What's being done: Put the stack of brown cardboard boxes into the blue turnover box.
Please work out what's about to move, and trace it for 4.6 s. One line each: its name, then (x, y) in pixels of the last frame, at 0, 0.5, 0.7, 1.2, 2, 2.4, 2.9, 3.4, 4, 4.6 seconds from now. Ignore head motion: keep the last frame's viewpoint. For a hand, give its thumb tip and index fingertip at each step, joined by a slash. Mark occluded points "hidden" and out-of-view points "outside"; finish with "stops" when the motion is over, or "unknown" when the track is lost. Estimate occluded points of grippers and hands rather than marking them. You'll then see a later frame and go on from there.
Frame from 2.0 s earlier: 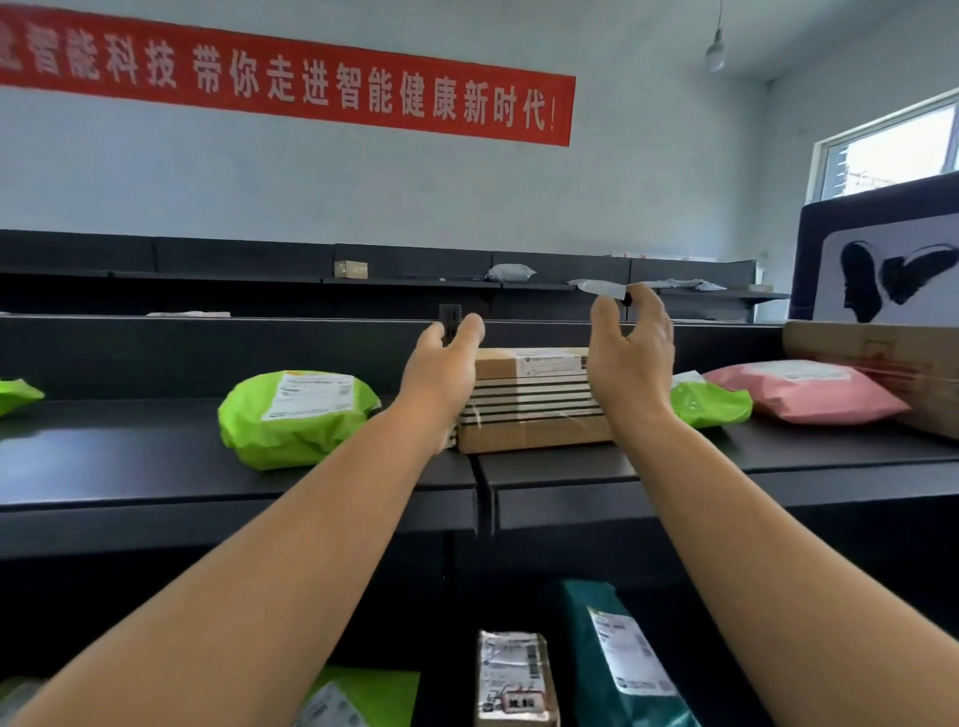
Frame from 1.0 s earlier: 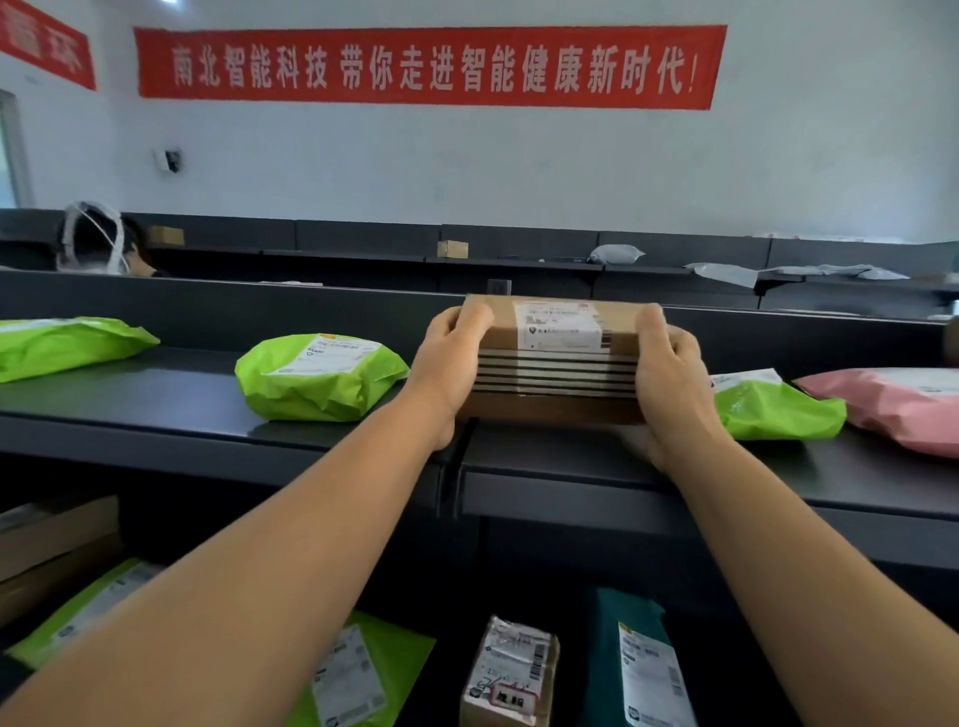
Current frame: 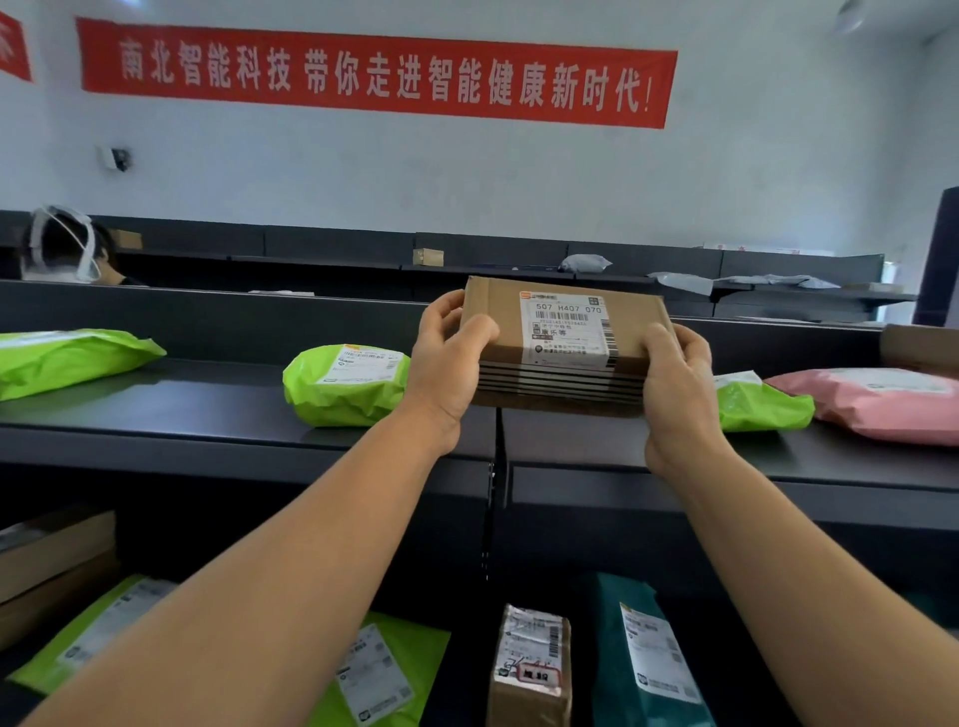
striped brown cardboard box stack: (565, 345) (635, 362) (759, 389) outside hidden hidden hidden hidden hidden hidden
left hand: (490, 330)/(479, 294) (549, 276)/(534, 300) (655, 273)/(633, 307) outside unknown
right hand: (648, 329)/(653, 321) (785, 305)/(742, 342) outside/(878, 353) outside unknown

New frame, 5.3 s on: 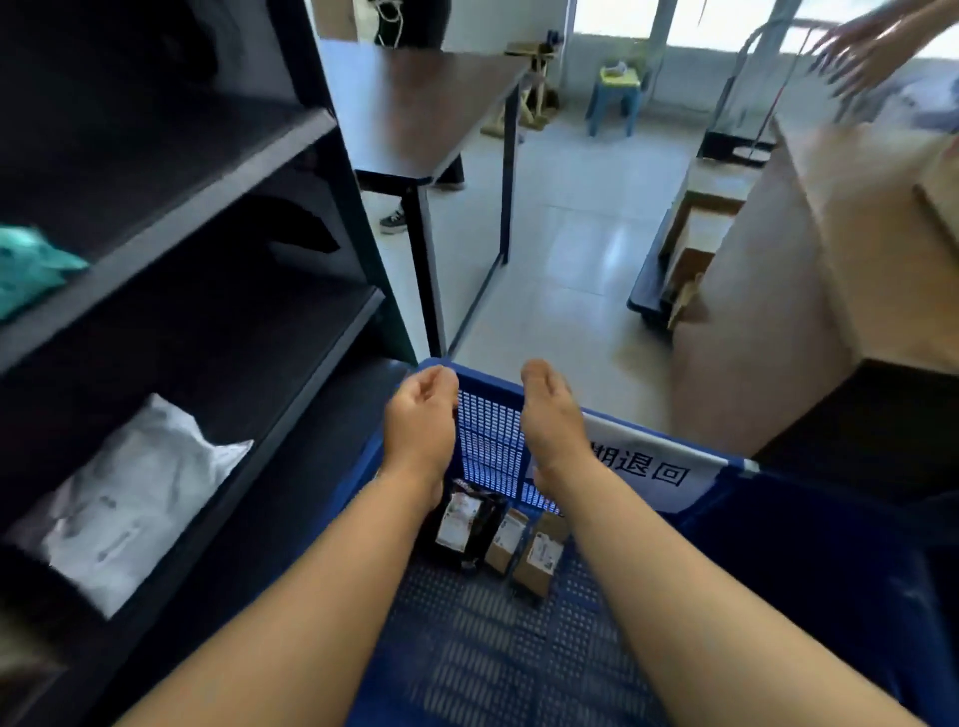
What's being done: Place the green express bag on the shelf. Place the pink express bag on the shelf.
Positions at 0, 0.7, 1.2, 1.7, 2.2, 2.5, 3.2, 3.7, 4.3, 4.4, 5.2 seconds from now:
right hand: (531, 360)/(538, 358) outside unknown

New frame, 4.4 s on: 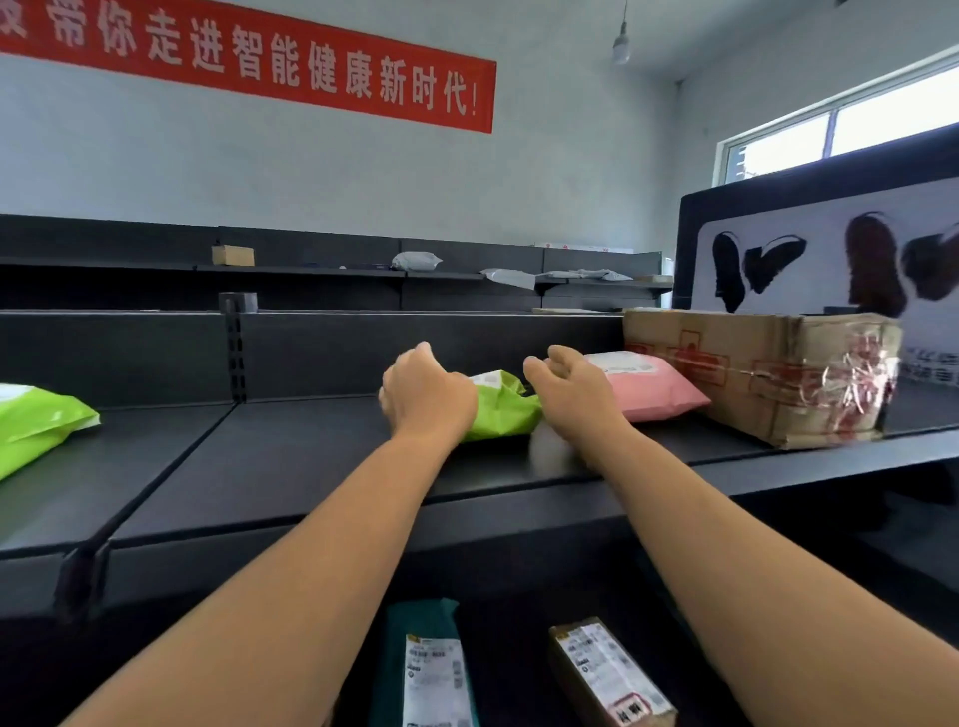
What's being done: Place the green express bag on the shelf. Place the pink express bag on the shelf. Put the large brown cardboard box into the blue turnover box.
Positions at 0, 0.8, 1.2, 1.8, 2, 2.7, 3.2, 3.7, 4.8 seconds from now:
pink express bag: (641, 385) (633, 380) (621, 376) (646, 338) (647, 340) (672, 390) stops
large brown box with red tape: (767, 373) (767, 373) (767, 373) (767, 373) (767, 373) (767, 373) (767, 373) (827, 368) (893, 264)
left hand: (444, 377)/(425, 352) (592, 358)/(565, 360) (599, 387)/(580, 363) (612, 374)/(596, 341) (615, 372)/(599, 343) (691, 297)/(636, 279) (774, 295)/(718, 333) (780, 315)/(773, 334) (803, 355)/(795, 290)
right hand: (527, 357)/(547, 346) (651, 337)/(665, 340) (639, 371)/(633, 368) (656, 358)/(668, 333) (659, 358)/(671, 334) (746, 274)/(766, 236) (867, 268)/(889, 262) (831, 307)/(808, 337) (900, 368)/(886, 317)

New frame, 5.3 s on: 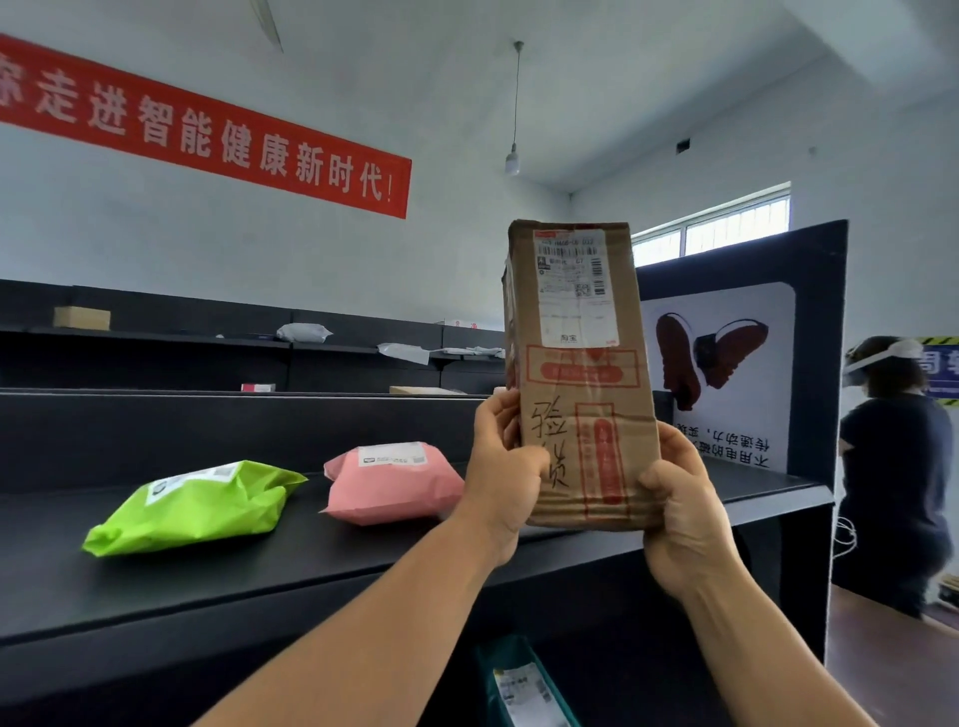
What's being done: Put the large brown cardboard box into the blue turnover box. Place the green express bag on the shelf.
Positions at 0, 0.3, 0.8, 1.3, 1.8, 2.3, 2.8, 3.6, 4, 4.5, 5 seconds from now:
large brown box with red tape: (581, 375) (599, 386) outside outside hidden hidden hidden hidden hidden hidden hidden
left hand: (535, 467)/(532, 394) (549, 485)/(541, 407) (793, 648)/(894, 641) outside unknown
right hand: (637, 482)/(631, 427) (666, 511)/(664, 452) outside unknown

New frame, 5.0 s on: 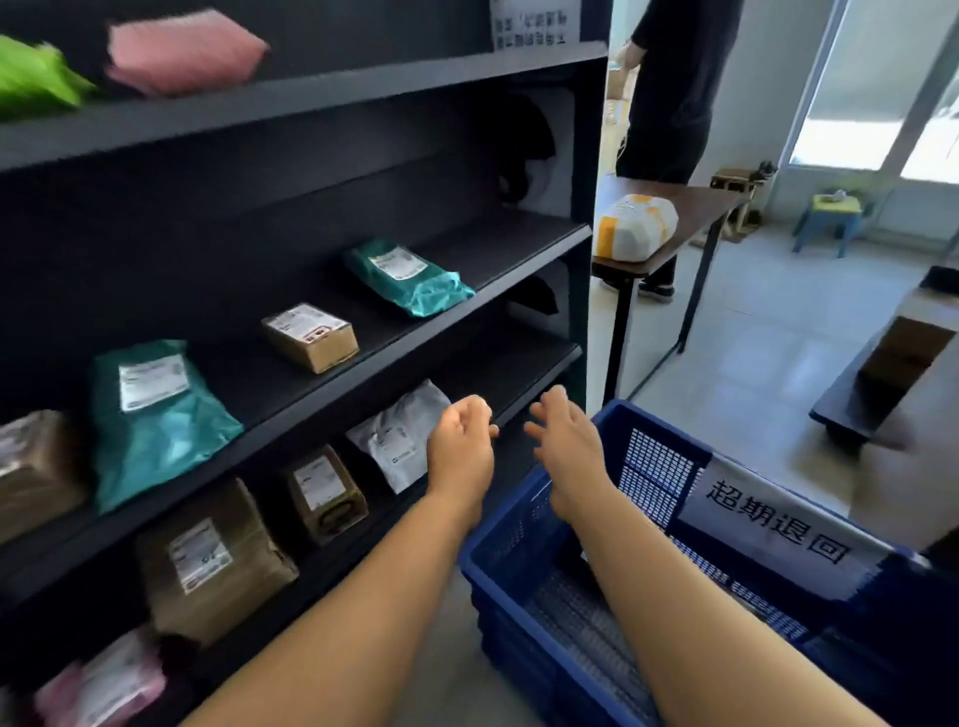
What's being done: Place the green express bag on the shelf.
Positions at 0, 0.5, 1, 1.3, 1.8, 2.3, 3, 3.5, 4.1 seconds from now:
left hand: (480, 399)/(492, 402) (78, 433)/(102, 428) outside unknown
right hand: (550, 390)/(530, 404) (199, 388)/(181, 408) outside unknown

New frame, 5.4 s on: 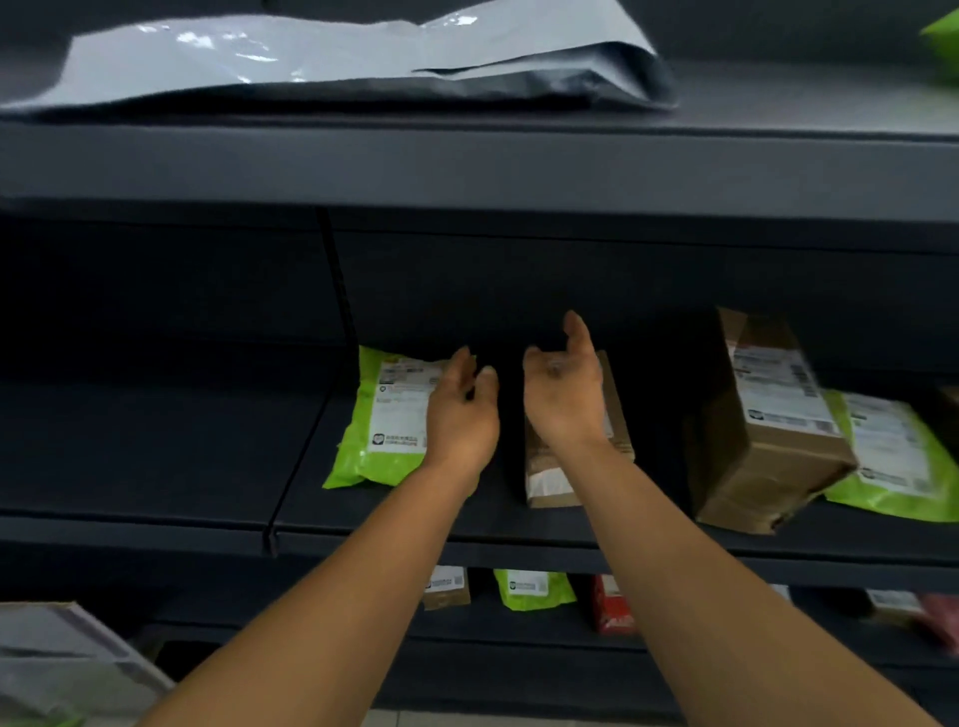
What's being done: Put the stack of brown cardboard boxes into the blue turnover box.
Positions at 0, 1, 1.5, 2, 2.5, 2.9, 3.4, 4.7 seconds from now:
brown cardboard box stack with large label: (580, 430) (573, 418) (574, 417) (605, 449) (823, 620) outside hidden hidden
left hand: (485, 367)/(461, 344) (526, 411)/(525, 401) (525, 424)/(523, 402) (545, 446)/(549, 423) (748, 608)/(725, 563) outside unknown
right hand: (518, 339)/(568, 312) (608, 409)/(604, 397) (606, 417)/(609, 396) (643, 435)/(628, 414) (892, 602)/(847, 541) outside unknown

